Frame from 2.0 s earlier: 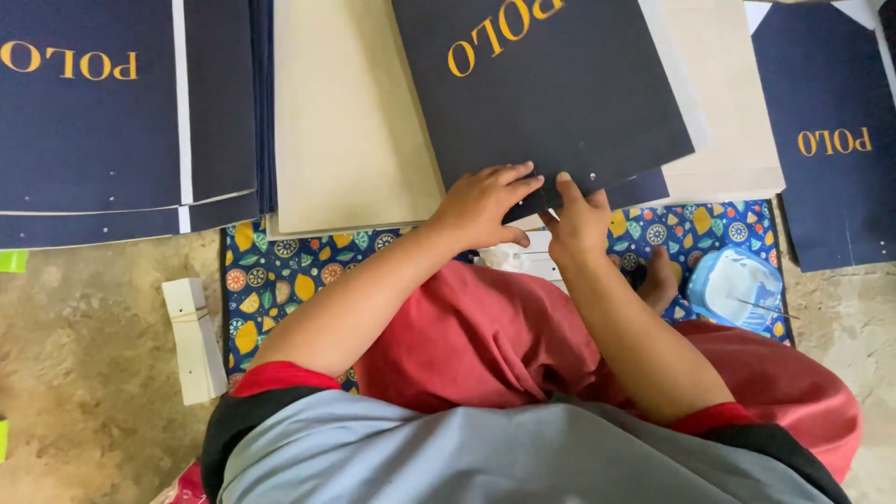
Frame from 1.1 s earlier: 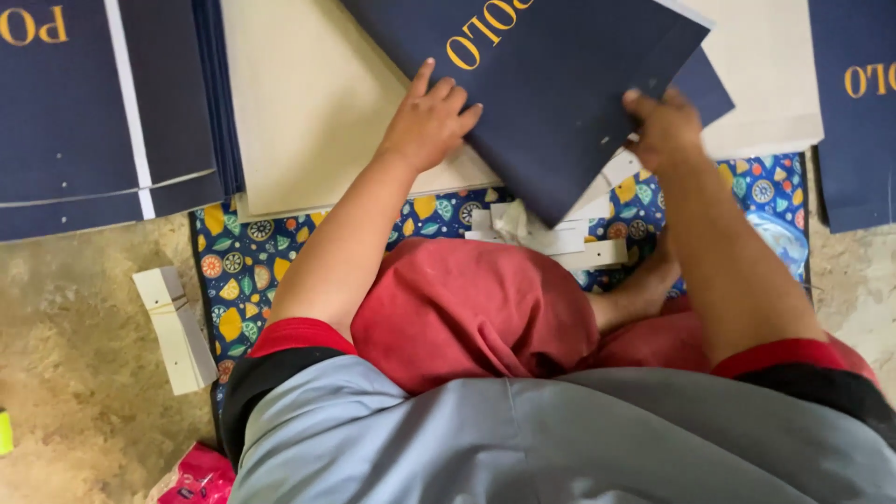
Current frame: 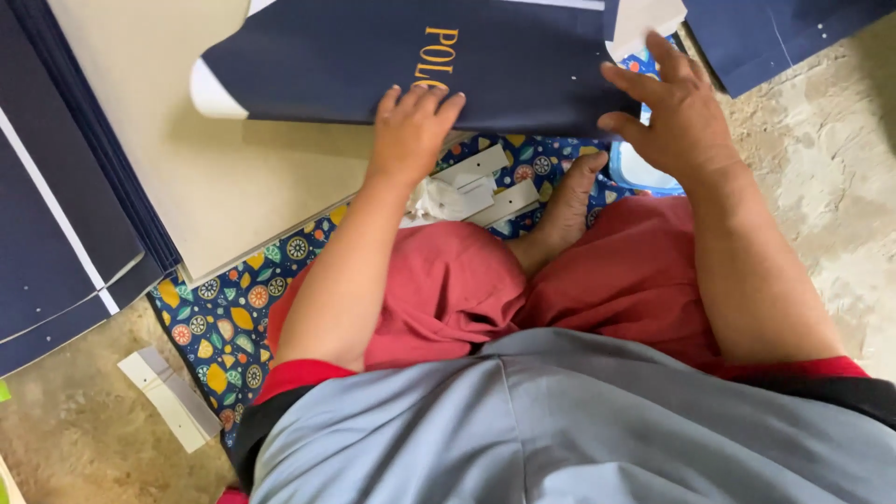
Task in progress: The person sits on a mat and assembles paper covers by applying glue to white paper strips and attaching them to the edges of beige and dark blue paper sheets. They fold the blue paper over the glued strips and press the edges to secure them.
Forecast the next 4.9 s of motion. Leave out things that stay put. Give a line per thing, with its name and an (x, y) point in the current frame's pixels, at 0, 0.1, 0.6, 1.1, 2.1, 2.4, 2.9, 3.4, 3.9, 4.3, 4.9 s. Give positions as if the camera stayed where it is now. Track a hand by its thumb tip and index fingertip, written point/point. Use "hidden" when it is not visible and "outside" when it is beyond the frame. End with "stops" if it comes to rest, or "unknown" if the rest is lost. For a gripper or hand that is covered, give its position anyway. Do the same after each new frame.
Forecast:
dark blue POLO paper sheet: (420, 63) (403, 79) (318, 266) (315, 340) (267, 354) (284, 343) (284, 353) (266, 352) (289, 340) (278, 337) (306, 344)
left hand: (445, 118)/(455, 92) (428, 125)/(439, 98) (379, 231)/(386, 212) (455, 258)/(442, 229) (472, 233)/(464, 233) (411, 257)/(387, 229) (367, 274)/(343, 268) (410, 262)/(386, 243) (413, 247)/(404, 254) (413, 244)/(414, 250) (360, 262)/(356, 259)
right hand: (606, 128)/(607, 79) (592, 154)/(588, 98) (565, 222)/(572, 185) (550, 228)/(553, 218) (483, 244)/(477, 231) (527, 216)/(532, 218) (497, 230)/(508, 206) (460, 228)/(467, 234) (515, 198)/(524, 199) (576, 184)/(573, 157) (500, 200)/(492, 213)

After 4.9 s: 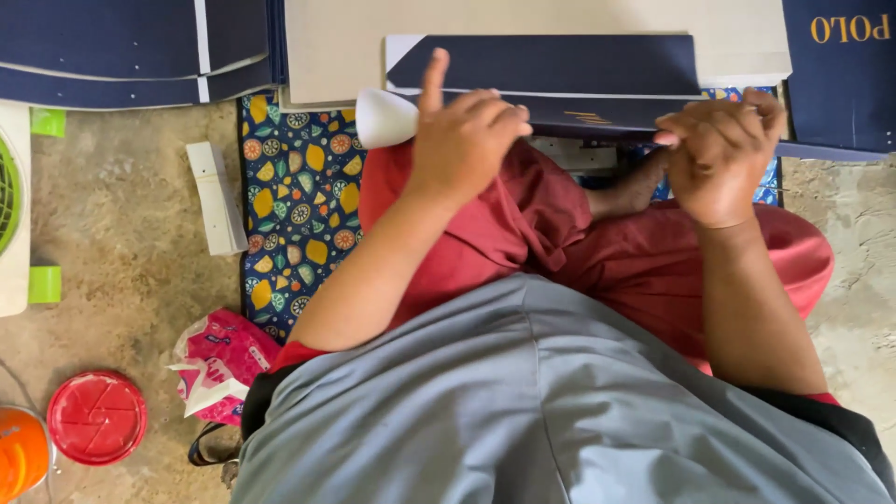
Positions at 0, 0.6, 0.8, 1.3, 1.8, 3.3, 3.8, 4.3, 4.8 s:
dark blue POLO paper sheet: (581, 98) (573, 92) (576, 100) (519, 69) (423, 7) outside outside stops
left hand: (525, 118)/(523, 114) (445, 109)/(423, 115) (441, 110)/(430, 113) (390, 29)/(324, 37) (466, 77)/(418, 43) (340, 85)/(344, 55) (358, 79)/(347, 45) (506, 121)/(518, 107) (534, 178)/(535, 155)
right hand: (669, 118)/(661, 124) (692, 117)/(687, 134) (689, 128)/(688, 138) (626, 173)/(636, 178) (479, 15)/(478, 28) (422, 75)/(418, 67) (549, 90)/(546, 69) (701, 155)/(704, 142) (677, 169)/(676, 161)

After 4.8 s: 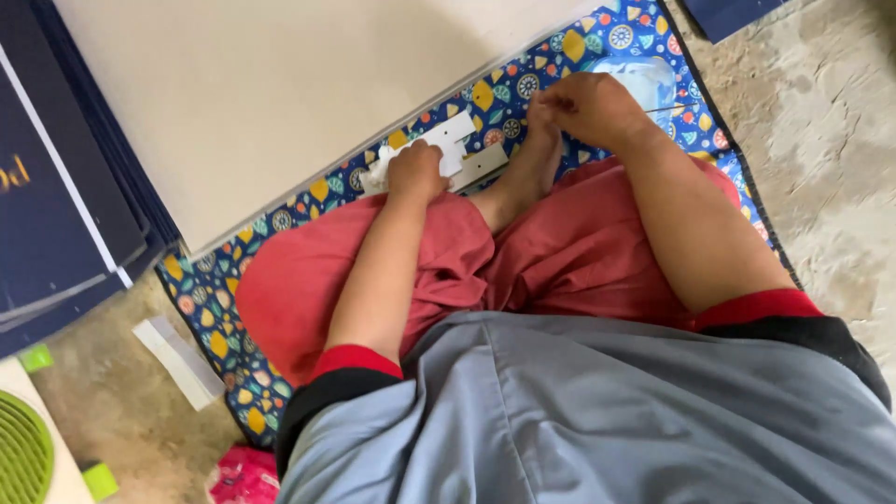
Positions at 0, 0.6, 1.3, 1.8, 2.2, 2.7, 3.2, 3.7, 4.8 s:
white paper strip with two holes: (445, 134) (454, 156) (431, 136) (473, 137) (499, 133) (481, 131) (481, 137) (485, 135) (503, 126)
thin glue applicator stick: (669, 108) (669, 108) (669, 108) (642, 115) (623, 106) (590, 101) (598, 116) (595, 118) (583, 125)
left hand: (445, 182)/(435, 160) (466, 177)/(455, 147) (453, 138)/(421, 96) (470, 146)/(431, 109) (485, 156)/(458, 123) (469, 159)/(440, 131) (471, 163)/(442, 133) (472, 162)/(445, 133) (479, 163)/(447, 129)
right hand: (549, 112)/(546, 102) (480, 166)/(469, 133) (499, 160)/(480, 129) (654, 118)/(663, 102) (619, 108)/(617, 95) (587, 100)/(583, 94) (604, 101)/(609, 107) (603, 115)/(602, 110) (584, 111)/(595, 111)

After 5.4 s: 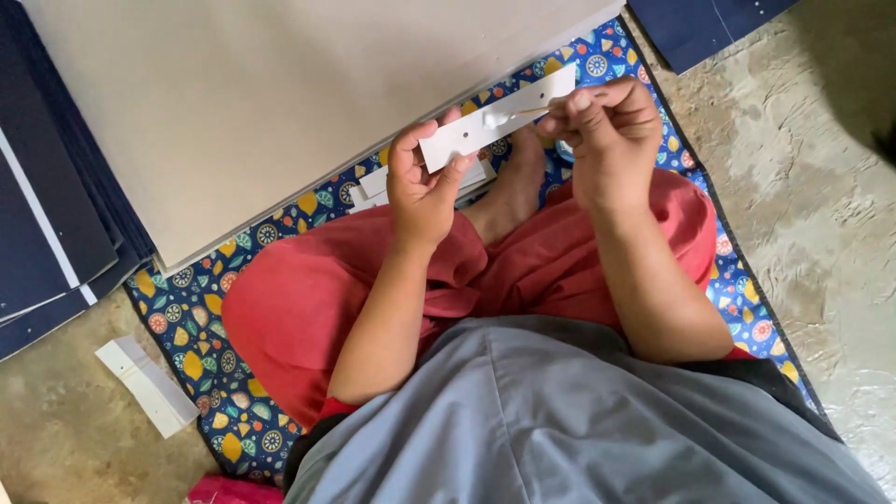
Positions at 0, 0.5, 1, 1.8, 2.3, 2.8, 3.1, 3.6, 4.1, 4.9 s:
white paper strip with two holes: (497, 119) (478, 126) (469, 105) (479, 112) (471, 107) (475, 126) (471, 123) (480, 119) (478, 124) (483, 117)
thin glue applicator stick: (535, 111) (535, 109) (501, 129) (492, 127) (497, 149) (557, 89) (546, 118) (502, 132) (537, 124) (499, 166)
left hand: (466, 162)/(434, 127) (451, 169)/(414, 138) (432, 160)/(389, 134) (439, 166)/(396, 143) (432, 169)/(389, 145) (438, 177)/(394, 153) (434, 173)/(391, 148) (445, 174)/(403, 148) (442, 174)/(401, 148) (436, 171)/(396, 148)
right hand: (587, 99)/(603, 103) (577, 108)/(594, 113) (533, 127)/(551, 133) (521, 138)/(537, 140) (522, 150)/(542, 150) (593, 95)/(604, 108) (579, 116)/(592, 126) (528, 144)/(550, 150) (558, 135)/(574, 142) (519, 170)/(541, 173)

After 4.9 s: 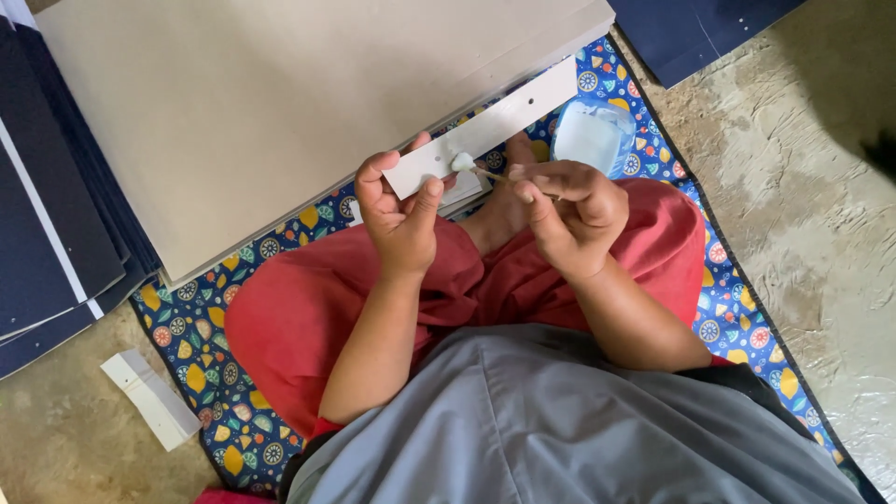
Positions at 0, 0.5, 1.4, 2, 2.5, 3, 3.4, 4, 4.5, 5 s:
white paper strip with two holes: (483, 132) (474, 135) (430, 137) (448, 119) (454, 125) (453, 129) (427, 119) (436, 138) (443, 143) (493, 68)
thin glue applicator stick: (498, 178) (509, 167) (621, 159) (601, 157) (578, 154) stops
left hand: (438, 183)/(399, 161) (444, 185)/(404, 163) (382, 170)/(360, 165) (380, 165)/(408, 161) (377, 163)/(392, 164) (392, 161)/(403, 167) (373, 163)/(379, 170) (386, 163)/(391, 187) (375, 161)/(394, 180) (430, 155)/(413, 121)
right hand: (519, 182)/(540, 184) (532, 173)/(549, 177) (623, 150)/(626, 140) (573, 121)/(571, 113) (600, 135)/(616, 129) (601, 121)/(604, 122) (522, 124)/(520, 120) (466, 144)/(455, 109) (471, 139)/(455, 109) (515, 83)/(513, 48)

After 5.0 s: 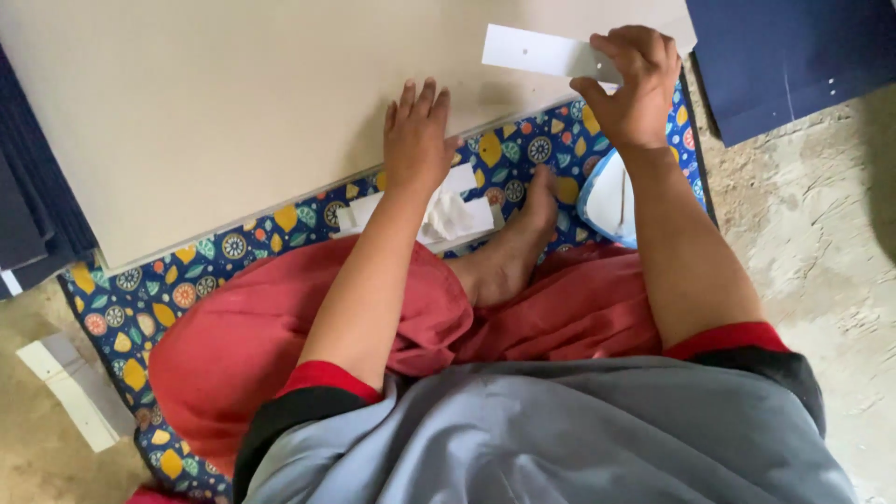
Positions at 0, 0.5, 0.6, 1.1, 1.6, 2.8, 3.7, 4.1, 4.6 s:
white paper strip with two holes: (557, 56) (592, 28) (591, 27) (580, 26) (487, 65) (465, 114) (547, 76) (505, 131) (495, 140)
large beige paper sheet: (322, 91) (340, 76) (337, 81) (324, 83) (339, 93) (268, 144) (326, 117) (334, 119) (334, 119)
left hand: (451, 137)/(441, 92) (438, 120)/(442, 101) (435, 120)/(440, 112) (449, 134)/(450, 114) (457, 137)/(466, 121) (457, 135)/(463, 117) (460, 151)/(462, 152) (455, 165)/(452, 147) (454, 168)/(460, 156)
right hand: (578, 81)/(592, 41) (604, 66)/(628, 20) (603, 65)/(629, 21) (564, 65)/(582, 31) (486, 121)/(496, 109) (474, 174)/(473, 141) (575, 105)/(584, 63) (548, 146)/(539, 110) (538, 151)/(525, 119)

